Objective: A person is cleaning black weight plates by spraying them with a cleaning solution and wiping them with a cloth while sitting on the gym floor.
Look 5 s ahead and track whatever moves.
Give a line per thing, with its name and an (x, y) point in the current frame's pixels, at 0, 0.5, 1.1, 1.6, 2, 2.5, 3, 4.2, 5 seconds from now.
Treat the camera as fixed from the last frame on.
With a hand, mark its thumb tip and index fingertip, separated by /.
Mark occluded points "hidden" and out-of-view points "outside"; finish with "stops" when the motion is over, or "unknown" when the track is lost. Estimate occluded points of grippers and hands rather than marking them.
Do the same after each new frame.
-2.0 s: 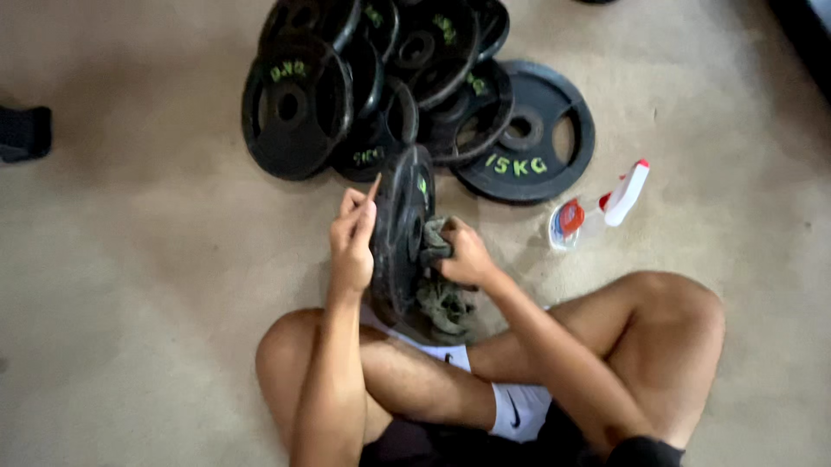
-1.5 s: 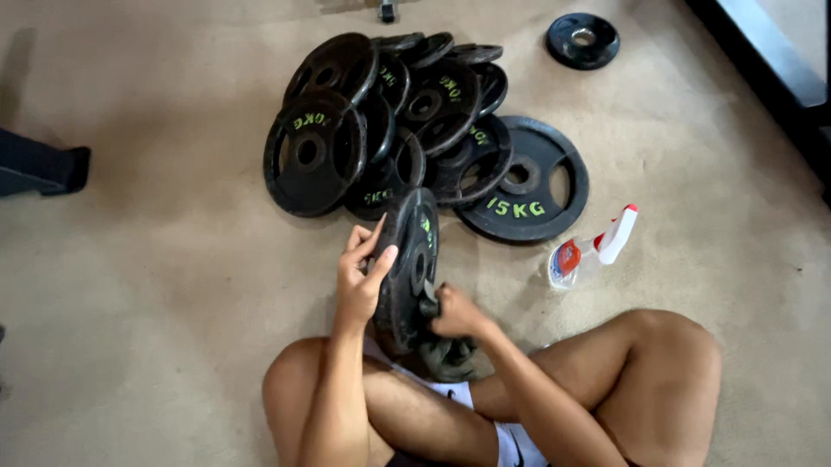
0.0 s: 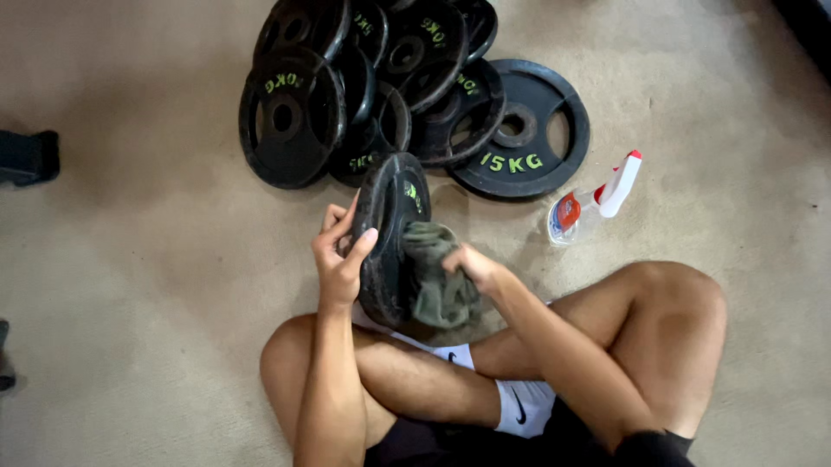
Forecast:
black 10 kg weight plate: (392, 236) (385, 240) (395, 237) (386, 226) (385, 235) (384, 235) (379, 246) (387, 237) (378, 253)
olive green cloth: (436, 272) (427, 216) (428, 276) (396, 287) (403, 292) (424, 294) (409, 215) (438, 286) (383, 208)
left hand: (372, 230)/(357, 193) (372, 228)/(355, 192) (374, 229)/(358, 193) (363, 226)/(346, 194) (358, 227)/(345, 194) (349, 225)/(346, 195) (359, 222)/(352, 187) (358, 225)/(348, 192) (348, 223)/(345, 192)
right hand: (441, 273)/(445, 269) (428, 242)/(419, 195) (434, 284)/(428, 268) (396, 325)/(397, 292) (405, 323)/(400, 280) (429, 321)/(418, 288) (412, 219)/(403, 171) (439, 265)/(421, 241) (387, 236)/(373, 186)

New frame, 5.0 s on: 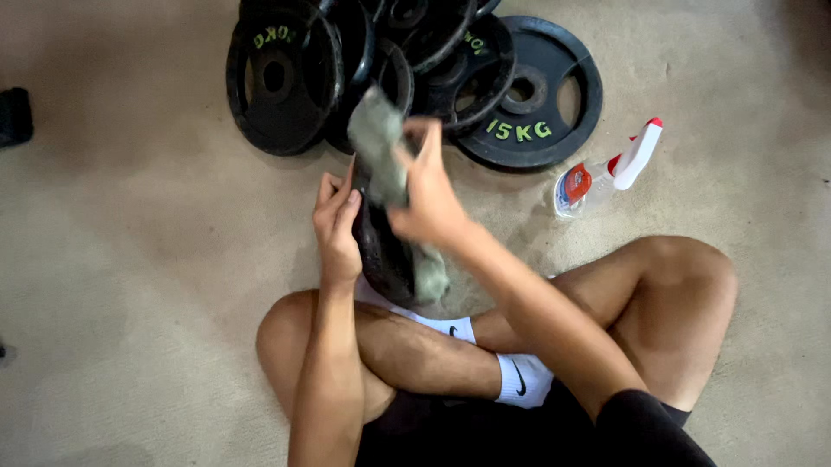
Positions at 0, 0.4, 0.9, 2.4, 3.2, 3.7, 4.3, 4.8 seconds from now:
black 10 kg weight plate: (383, 223) (388, 209) (391, 206) (396, 210) (399, 206) (386, 215) (396, 210) (395, 213)
olive green cloth: (390, 175) (402, 196) (395, 230) (425, 233) (437, 249) (382, 129) (436, 241) (454, 232)
left hand: (352, 191)/(348, 157) (356, 193)/(350, 158) (356, 196)/(349, 163) (357, 196)/(350, 162) (363, 197)/(355, 161) (358, 194)/(351, 159) (360, 201)/(348, 162) (379, 208)/(353, 163)
right hand: (393, 206)/(380, 151) (407, 226)/(388, 167) (422, 272)/(400, 226) (447, 250)/(423, 218) (439, 255)/(437, 216) (393, 156)/(377, 137) (438, 271)/(431, 237) (433, 316)/(457, 257)

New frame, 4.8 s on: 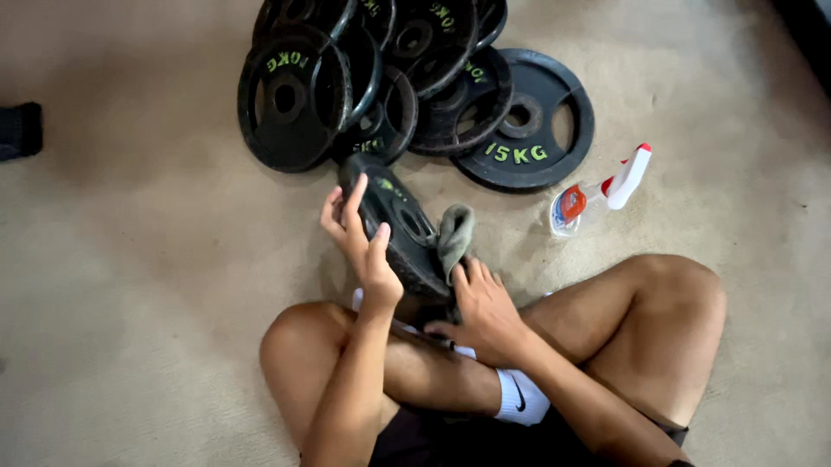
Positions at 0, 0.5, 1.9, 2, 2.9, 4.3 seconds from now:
black 10 kg weight plate: (399, 227) (405, 235) (452, 200) (451, 203) (423, 225) (452, 215)
olive green cloth: (454, 246) (453, 285) (475, 272) (476, 269) (514, 265) (514, 265)
clear spray bottle with white and red trigger: (595, 196) (595, 196) (595, 196) (595, 196) (596, 207) (494, 244)
left hand: (386, 221)/(362, 178) (427, 242)/(390, 225) (437, 209)/(401, 234) (432, 199)/(399, 221) (413, 227)/(400, 228) (435, 229)/(418, 165)
right hand: (433, 329)/(456, 272) (466, 261)/(467, 225) (478, 231)/(497, 194) (488, 248)/(487, 210) (566, 230)/(643, 195) (474, 219)/(479, 207)

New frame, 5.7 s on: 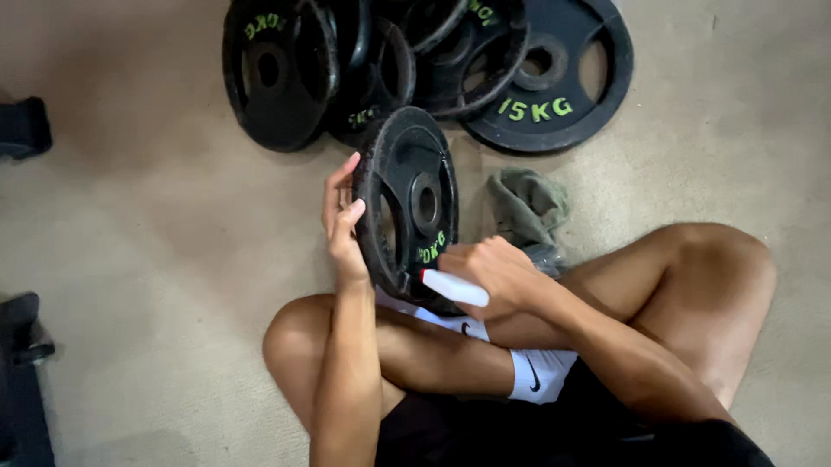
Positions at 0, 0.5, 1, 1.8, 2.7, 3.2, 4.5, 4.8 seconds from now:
black 10 kg weight plate: (409, 208) (407, 202) (419, 200) (429, 202) (420, 201) stops
clear spray bottle with white and red trigger: (500, 272) (555, 235) (530, 236) (508, 228) (511, 221) (524, 214) (513, 214) (507, 218)
left hand: (360, 205)/(351, 157) (358, 200)/(359, 159) (376, 189)/(381, 162) (400, 186)/(406, 159) (386, 181)/(394, 157) stops
right hand: (454, 303)/(449, 277) (515, 271)/(487, 230) (489, 263)/(482, 245) (484, 245)/(478, 215) (500, 221)/(492, 204) (517, 198)/(517, 171) (511, 191)/(505, 202) (511, 206)/(502, 210)

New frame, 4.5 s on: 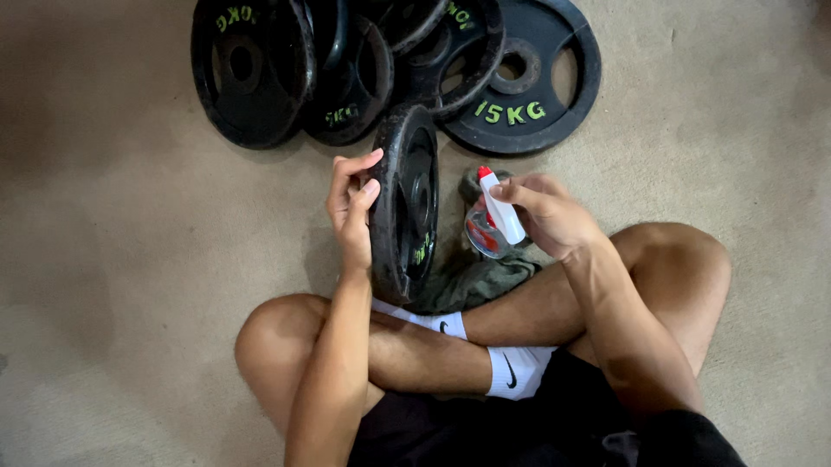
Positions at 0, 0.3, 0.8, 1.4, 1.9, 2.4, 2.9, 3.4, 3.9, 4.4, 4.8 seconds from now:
black 10 kg weight plate: (405, 205) (404, 204) (406, 204) (404, 206) (402, 209) (394, 210) (384, 209) stops
olive green cloth: (480, 270) (480, 270) (480, 270) (480, 270) (480, 270) (480, 270) (486, 259) (482, 253) (459, 213) (317, 221) (421, 193)
clear spray bottle with white and red trigger: (496, 218) (490, 222) (493, 208) (449, 248) (535, 187) (621, 151) stops
left hand: (372, 181)/(376, 154) (370, 181)/(376, 153) (369, 180)/(375, 152) (368, 181)/(375, 155) (367, 182)/(372, 155) (348, 189)/(342, 148) (326, 162)/(353, 163) (325, 171)/(341, 154) (333, 178)/(343, 151) (337, 181)/(348, 163) (331, 178)/(345, 154)
right hand: (493, 195)/(486, 206) (493, 210)/(484, 214) (476, 233)/(498, 175) (419, 264)/(434, 246) (503, 164)/(530, 155) (631, 123)/(650, 101) (513, 211)/(521, 195) (488, 205)/(511, 198) (486, 184)/(541, 120) (366, 235)/(344, 188) (421, 174)/(432, 185)

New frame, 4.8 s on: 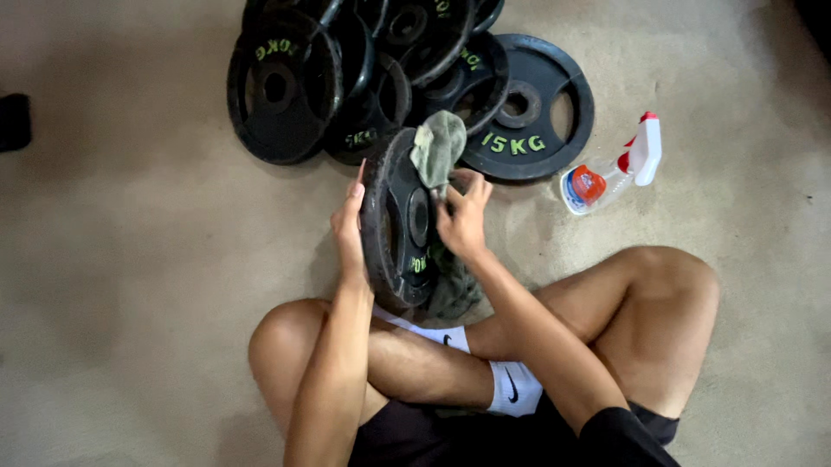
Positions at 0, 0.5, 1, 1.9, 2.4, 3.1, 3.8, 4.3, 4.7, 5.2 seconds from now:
black 10 kg weight plate: (401, 218) (410, 222) (400, 223) (402, 220) (399, 218) (397, 221) (396, 210) (387, 231) (390, 218) (395, 217)
olive green cloth: (441, 195) (450, 241) (431, 185) (425, 242) (434, 229) (432, 226) (420, 241) (378, 158) (435, 239) (446, 238)
left hand: (359, 182)/(372, 162) (371, 186)/(383, 162) (360, 183)/(373, 162) (353, 181)/(365, 163) (355, 183)/(366, 164) (346, 180)/(360, 173) (344, 188)/(358, 173) (355, 194)/(369, 182) (349, 190)/(358, 166) (337, 186)/(348, 166)
right hand: (433, 190)/(442, 200) (436, 164)/(445, 148) (410, 187)/(421, 179) (415, 287)/(405, 259) (417, 263)/(419, 248) (424, 260)/(421, 233) (408, 314)/(401, 288) (380, 192)/(368, 176) (422, 151)/(415, 138) (450, 243)/(445, 235)

